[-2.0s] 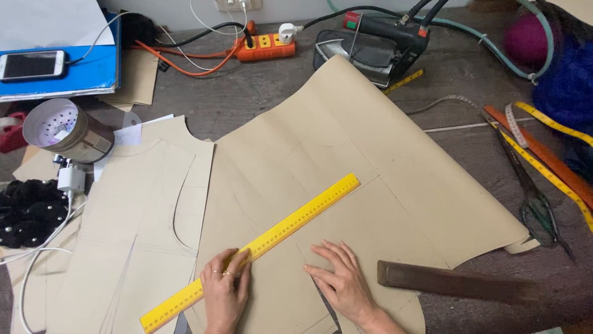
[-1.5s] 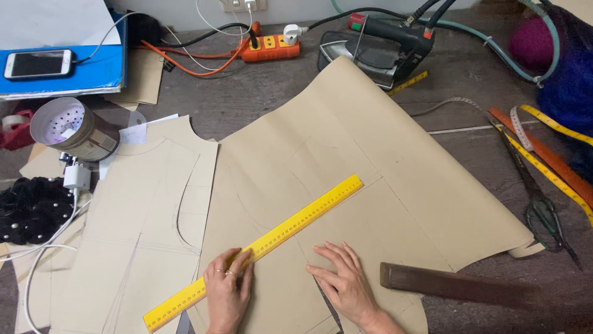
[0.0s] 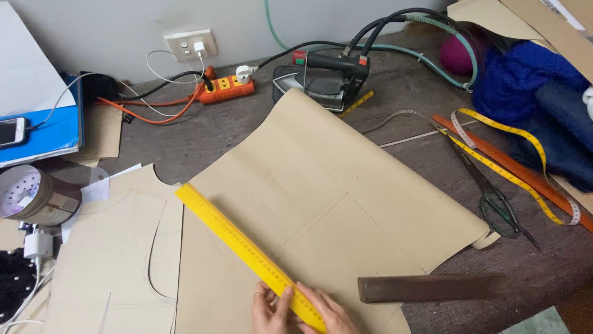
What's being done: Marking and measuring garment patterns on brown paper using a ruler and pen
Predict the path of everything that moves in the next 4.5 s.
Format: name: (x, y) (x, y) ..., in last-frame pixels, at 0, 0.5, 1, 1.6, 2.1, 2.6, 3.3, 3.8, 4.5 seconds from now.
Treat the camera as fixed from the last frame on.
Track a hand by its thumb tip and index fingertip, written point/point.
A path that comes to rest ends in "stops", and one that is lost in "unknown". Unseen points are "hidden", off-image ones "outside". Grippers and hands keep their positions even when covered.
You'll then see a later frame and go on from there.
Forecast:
yellow plastic ruler: (257, 261) (273, 267) (303, 244) (302, 241) (298, 236) (314, 255) (322, 239) (338, 242) (338, 242)
dark brown weight bar: (430, 289) (430, 289) (413, 291) stops
left hand: (288, 288)/(281, 285) (276, 276)/(278, 277) (306, 254)/(306, 257) (286, 260)/(289, 262) (215, 290)/(209, 273) (292, 276)/(286, 248) (317, 256)/(301, 239) (319, 256)/(300, 240) (324, 256)/(308, 239)
right hand: (302, 325)/(300, 285) (353, 321)/(335, 307) (400, 290)/(405, 272) (324, 278)/(319, 259) (315, 283)/(310, 259) (412, 245)/(409, 235) (457, 242)/(449, 209) (495, 237)/(495, 213) (489, 268)/(478, 256)

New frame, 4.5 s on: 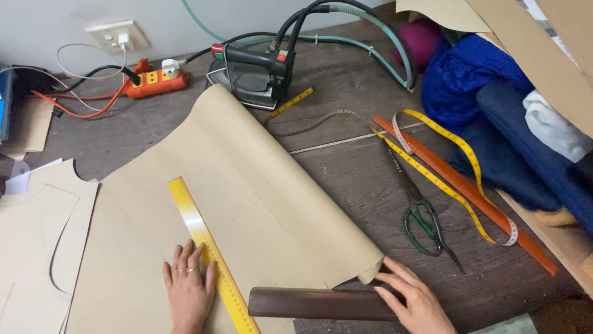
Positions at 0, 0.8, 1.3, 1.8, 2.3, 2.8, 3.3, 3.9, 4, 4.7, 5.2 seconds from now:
yellow plastic ruler: (212, 257) (212, 257) (212, 254) (235, 240) (226, 242) (215, 249) (202, 267) (213, 245) (213, 232) (213, 222) (216, 222)
large curled brown paper sheet: (232, 223) (235, 224) (235, 224) (225, 223) (230, 224) (222, 235) (213, 251) (213, 248) (214, 240) stops
dark brown weight bar: (324, 303) (327, 306) (334, 303) (379, 235) (364, 183) (357, 181) (346, 183) (354, 189) stops
left hand: (214, 266)/(201, 247) (211, 265)/(201, 243) (217, 235)/(206, 212) (230, 218)/(214, 197) (227, 220)/(212, 200) (221, 235)/(201, 213) (213, 258)/(189, 235) (209, 260)/(188, 238) (211, 259)/(191, 239) (187, 199)/(174, 174) (187, 196)/(169, 173)
right hand: (380, 292)/(374, 276) (366, 294)/(364, 280) (316, 320)/(318, 287) (370, 263)/(395, 236) (345, 195)/(365, 179) (338, 192)/(359, 177) (318, 192)/(330, 173) (242, 267)/(233, 250) (236, 251)/(230, 236) (230, 245)/(229, 232) (284, 303)/(289, 289)

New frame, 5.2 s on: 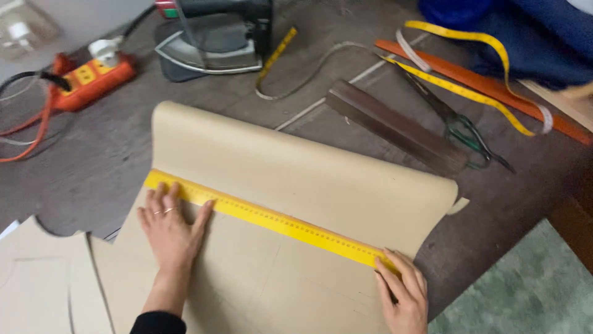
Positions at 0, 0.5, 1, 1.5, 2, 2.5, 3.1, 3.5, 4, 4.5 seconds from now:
left hand: (211, 205)/(174, 186) (215, 203)/(179, 180) (216, 202)/(180, 180) (213, 203)/(179, 179) (212, 203)/(176, 179) (211, 202)/(172, 177) (211, 202)/(171, 177) (211, 202)/(171, 177) (213, 202)/(172, 181) (232, 217)/(169, 181)
right hand: (377, 274)/(377, 258) (392, 281)/(392, 268) (393, 276)/(401, 263) (394, 274)/(397, 264) (397, 273)/(396, 266) (411, 283)/(407, 272) (403, 279)/(404, 271) (401, 278)/(402, 273) (398, 274)/(395, 272) (305, 254)/(299, 248)

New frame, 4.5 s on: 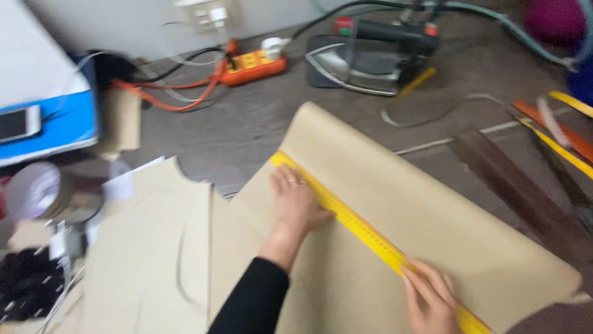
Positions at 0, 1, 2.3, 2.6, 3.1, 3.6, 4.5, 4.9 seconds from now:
yellow plastic ruler: (378, 243) (336, 223) (325, 215) (336, 215) (365, 225) (368, 244) hidden hidden
large curled brown paper sheet: (371, 255) (371, 255) (371, 255) (371, 255) (371, 255) (371, 255) (329, 240) (343, 228)
left hand: (332, 217)/(293, 167) (311, 211)/(284, 173) (15, 242)/(5, 242) (266, 228)/(263, 232) (322, 204)/(315, 181) (357, 240)/(316, 185) (282, 254)/(270, 213) (269, 262)/(267, 225)
right hand: (406, 277)/(403, 269) (331, 221)/(320, 213) (326, 218)/(317, 210) (333, 217)/(323, 208) (349, 219)/(338, 208) (477, 203)/(468, 189) (407, 277)/(385, 259) (487, 305)/(436, 249)

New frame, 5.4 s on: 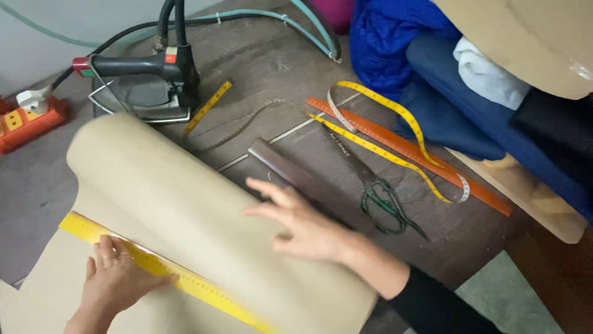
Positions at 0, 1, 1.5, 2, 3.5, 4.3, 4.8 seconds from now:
yellow plastic ruler: (171, 275) (182, 279) (186, 278) (188, 278) (116, 283) (110, 290) (111, 289)
large curled brown paper sheet: (190, 250) (184, 281) stops
long orange wooden ruler: (409, 150) (409, 150) (417, 154) (391, 133) hidden hidden hidden
yellow and white tape measure: (362, 143) (362, 143) (357, 134) (357, 131) outside stops
left hand: (178, 279)/(111, 238) (180, 280)/(114, 237) (182, 280)/(115, 239) (182, 279)/(112, 239) outside outside outside
right hand: (279, 240)/(244, 217) (301, 198)/(313, 175) (394, 151)/(392, 138) (393, 146)/(393, 136) (109, 273)/(103, 268) (99, 278)/(96, 274) (103, 278)/(97, 277)

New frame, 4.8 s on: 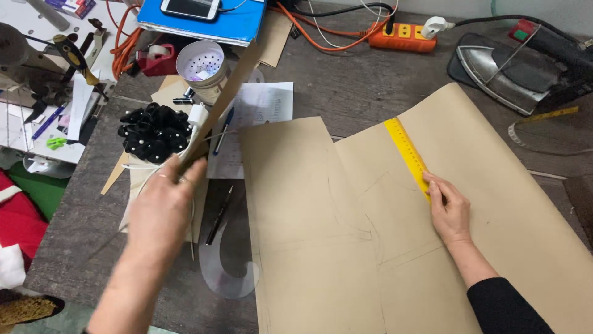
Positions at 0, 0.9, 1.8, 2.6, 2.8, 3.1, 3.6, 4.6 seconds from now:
yellow plastic ruler: (430, 193) (443, 199) (455, 198) (431, 191) (432, 188) (436, 199) (451, 226) (467, 242)
large curled brown paper sheet: (412, 223) (412, 223) (412, 223) (412, 223) (412, 223) (412, 223) (412, 223) (424, 234)
black and silver pen: (219, 215) (357, 180) (457, 187) (433, 118) (429, 116) (466, 164) (406, 261) (353, 227)
smaller cream bodice pattern piece: (176, 162) (208, 167) stops
larger cream bodice pattern piece: (225, 97) (287, 161) stops
left hand: (181, 188)/(202, 166) (352, 202)/(340, 206) (419, 183)/(409, 142) (431, 200)/(406, 142) (432, 198)/(407, 141) (428, 198)/(407, 141) (426, 197)/(420, 146) (456, 283)/(474, 266)
right hand: (435, 182)/(424, 177) (436, 185)/(430, 176) (441, 180)/(434, 171) (419, 118)/(414, 112) (414, 116)/(409, 110) (445, 161)/(438, 162) (400, 274)/(390, 249) outside

